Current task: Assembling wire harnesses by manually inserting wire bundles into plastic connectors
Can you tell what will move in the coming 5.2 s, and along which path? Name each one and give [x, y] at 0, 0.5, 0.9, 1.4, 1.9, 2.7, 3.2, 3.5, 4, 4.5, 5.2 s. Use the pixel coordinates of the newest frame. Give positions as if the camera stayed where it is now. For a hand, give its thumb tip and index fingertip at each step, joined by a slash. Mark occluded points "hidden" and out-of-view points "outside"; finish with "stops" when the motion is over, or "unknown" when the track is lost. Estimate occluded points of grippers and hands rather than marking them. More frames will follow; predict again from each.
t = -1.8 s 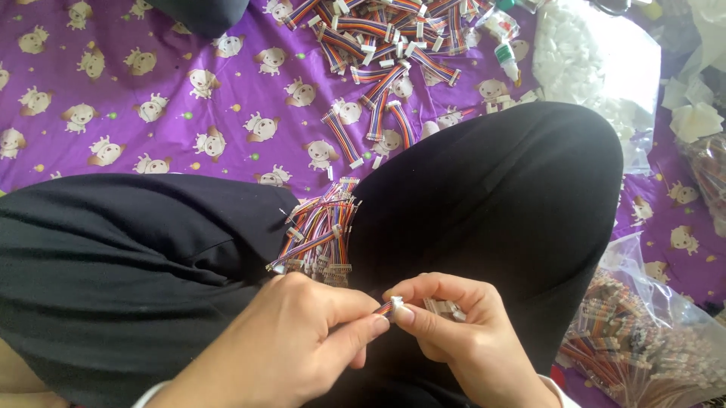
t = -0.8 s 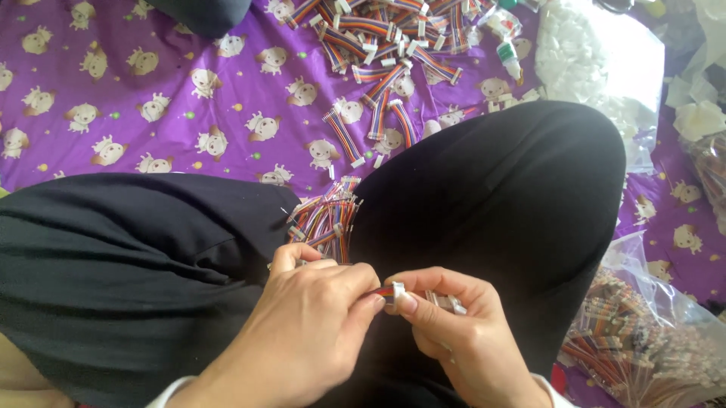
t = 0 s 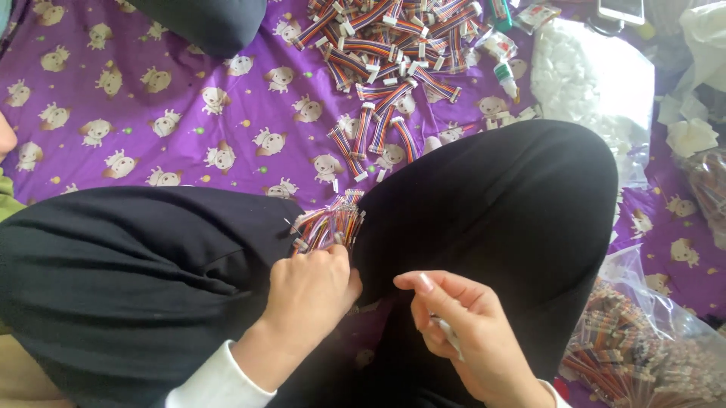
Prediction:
multicolored wire bundle: hidden [351, 276] [376, 273] [385, 288] [383, 272] [389, 292] [401, 348] [397, 350] [390, 353] [402, 306] [402, 295]
handful of white plastic connectors: [446, 332] [416, 327] [421, 336] [439, 328] [471, 314] [450, 345] [484, 304] [481, 301] [471, 300] [470, 301] [460, 333]
left hand: [342, 267]/[328, 270] [336, 264]/[323, 276] [367, 280]/[350, 321] [383, 320]/[405, 295] [392, 311]/[411, 318] [401, 292]/[417, 290] [431, 325]/[423, 353] [417, 332]/[425, 352] [411, 330]/[420, 347] [416, 320]/[414, 329] [397, 309]/[407, 307]
right hand: [424, 281]/[397, 285] [386, 296]/[365, 295] [392, 294]/[379, 305] [401, 327]/[394, 340] [427, 312]/[421, 285] [402, 351]/[393, 358] [431, 312]/[414, 297] [434, 298]/[411, 309] [423, 298]/[411, 312] [422, 297]/[414, 303] [427, 281]/[398, 286]

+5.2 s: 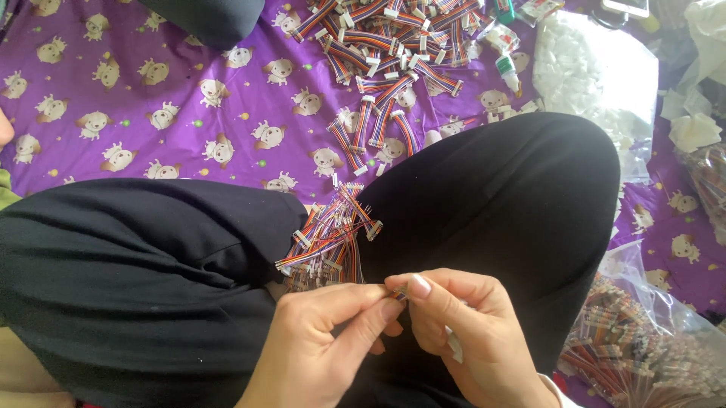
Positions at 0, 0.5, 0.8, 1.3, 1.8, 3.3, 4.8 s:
multicolored wire bundle: [397, 297] [385, 291] [401, 323] [390, 327] [390, 326] [384, 320] [380, 321]
white plastic connector: hidden hidden [411, 293] [407, 316] [402, 317] [397, 319] [396, 319]
handful of white plastic connectors: [456, 334] [447, 310] [446, 324] [464, 317] [460, 316] [448, 321] [447, 319]
left hand: [392, 312]/[402, 309] [377, 307]/[391, 299] [394, 337]/[405, 344] [380, 340]/[384, 362] [379, 339]/[380, 362] [376, 329]/[368, 356] [366, 333]/[343, 352]
right hand: [422, 282]/[392, 287] [450, 268]/[401, 252] [429, 293]/[404, 287] [422, 320]/[406, 316] [415, 322]/[399, 317] [404, 327]/[397, 320] [405, 322]/[397, 317]

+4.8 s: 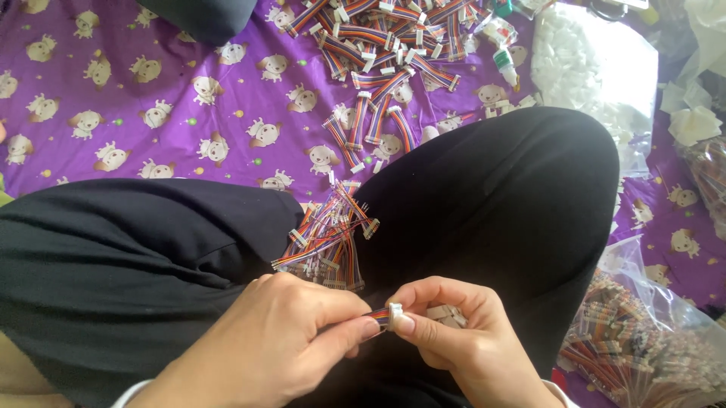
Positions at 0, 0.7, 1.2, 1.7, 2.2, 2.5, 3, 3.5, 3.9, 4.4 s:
multicolored wire bundle: [378, 318] [377, 319] [371, 322] [380, 288] [380, 292] [381, 291] [388, 297] [378, 312] [379, 305] [372, 217]
white plastic connector: [395, 316] [389, 318] [385, 321] [401, 288] [401, 293] [400, 293] [399, 298] [395, 309] [390, 305] [385, 223]
handful of white plastic connectors: [446, 316] [435, 328] [436, 325] [452, 305] [452, 307] [450, 305] [448, 308] [444, 311] [437, 311] [458, 312]
left hand: [364, 331]/[341, 350] [371, 321]/[340, 346] [368, 324]/[339, 360] [380, 304]/[383, 285] [372, 308]/[380, 291] [379, 304]/[386, 289] [386, 310]/[393, 296] [367, 319]/[363, 311] [374, 313]/[371, 314] [363, 142]/[354, 109]
right hand: [403, 319]/[395, 315] [392, 325]/[387, 321] [392, 329]/[385, 325] [415, 298]/[401, 284] [412, 300]/[400, 289] [412, 299]/[399, 287] [406, 305]/[394, 292] [402, 316]/[393, 308] [393, 312]/[384, 302] [433, 266]/[406, 258]

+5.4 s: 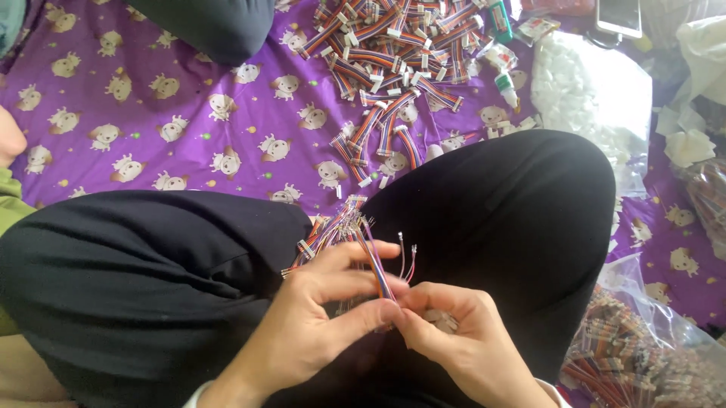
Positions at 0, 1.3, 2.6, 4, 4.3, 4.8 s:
multicolored wire bundle: [379, 272] [416, 309] [410, 336] [400, 331] stops
handful of white plastic connectors: [440, 321] [485, 318] [459, 316] [468, 315] stops
left hand: [393, 314]/[407, 294] [417, 326]/[425, 330] [397, 355]/[408, 357] [389, 347]/[382, 368] stops
right hand: [396, 316]/[392, 329] [439, 295]/[423, 308] [422, 319]/[406, 329] [427, 329]/[409, 314] [429, 325]/[410, 309] [431, 324]/[412, 308]

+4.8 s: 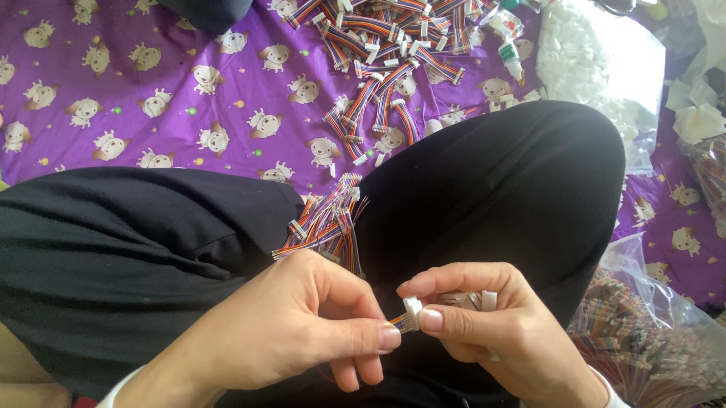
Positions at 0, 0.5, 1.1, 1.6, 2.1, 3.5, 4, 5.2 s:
multicolored wire bundle: [400, 322] [399, 310] [399, 308] [407, 319] [406, 313] [395, 308] [390, 305] [358, 349]
white plastic connector: [413, 311] [412, 299] [414, 296] [421, 307] [419, 302] [406, 306] [402, 304] [414, 333]
handful of white plastic connectors: [471, 301] [471, 296] [477, 292] [474, 295] [479, 295] [463, 304] [459, 305] [482, 332]
left hand: [389, 340]/[381, 363] [389, 328]/[385, 347] [393, 322]/[388, 339] [402, 338]/[388, 368] [400, 335]/[381, 361] [384, 315]/[373, 343] [380, 320]/[375, 348] [354, 310]/[323, 351]
right hand: [430, 317]/[410, 300] [432, 307]/[408, 288] [435, 301]/[411, 282] [440, 310]/[417, 289] [437, 306]/[414, 290] [416, 313]/[404, 299] [411, 309]/[400, 296] [423, 345]/[408, 335]

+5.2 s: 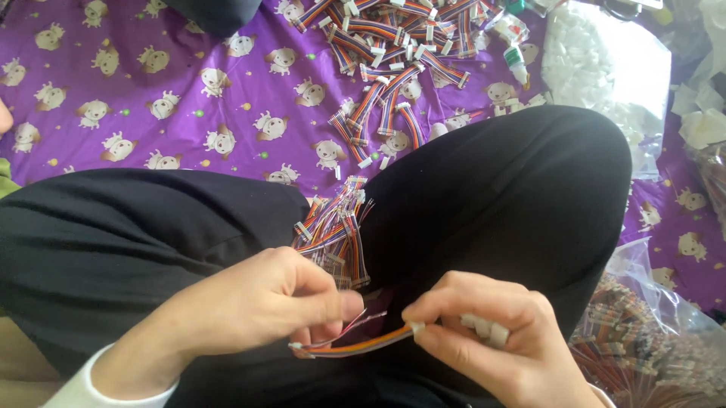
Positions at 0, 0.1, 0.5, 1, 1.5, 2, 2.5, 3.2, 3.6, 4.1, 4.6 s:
multicolored wire bundle: [361, 345] [357, 354] [365, 329] [399, 255] [407, 250] [398, 283] [406, 354] [415, 302] [415, 301] [415, 303] [411, 292]
white plastic connector: [416, 329] [415, 337] [408, 301] [396, 201] [412, 190] [402, 225] [452, 328] [428, 282] [426, 288] [428, 290] [422, 280]
handful of white plastic connectors: [484, 329] [487, 337] [493, 306] [456, 318] [457, 321] [440, 338] [485, 287] [494, 306] [487, 313] [480, 316] [478, 318]
left hand: [357, 306]/[327, 345] [345, 326]/[341, 337] [347, 322]/[361, 299] [370, 271]/[351, 233] [391, 300]/[388, 305] [369, 255]/[388, 252] [408, 323]/[414, 334] [383, 321]/[392, 327] [398, 312]/[388, 326] [397, 314]/[391, 329] [394, 289]/[389, 308]
right hand: [425, 341]/[411, 331] [422, 348]/[409, 342] [432, 313]/[417, 284] [413, 301]/[399, 314] [414, 309]/[398, 304] [388, 346]/[393, 353] [417, 291]/[414, 305] [446, 288]/[425, 287] [441, 291]/[420, 298] [443, 294]/[424, 300] [437, 288]/[421, 290]

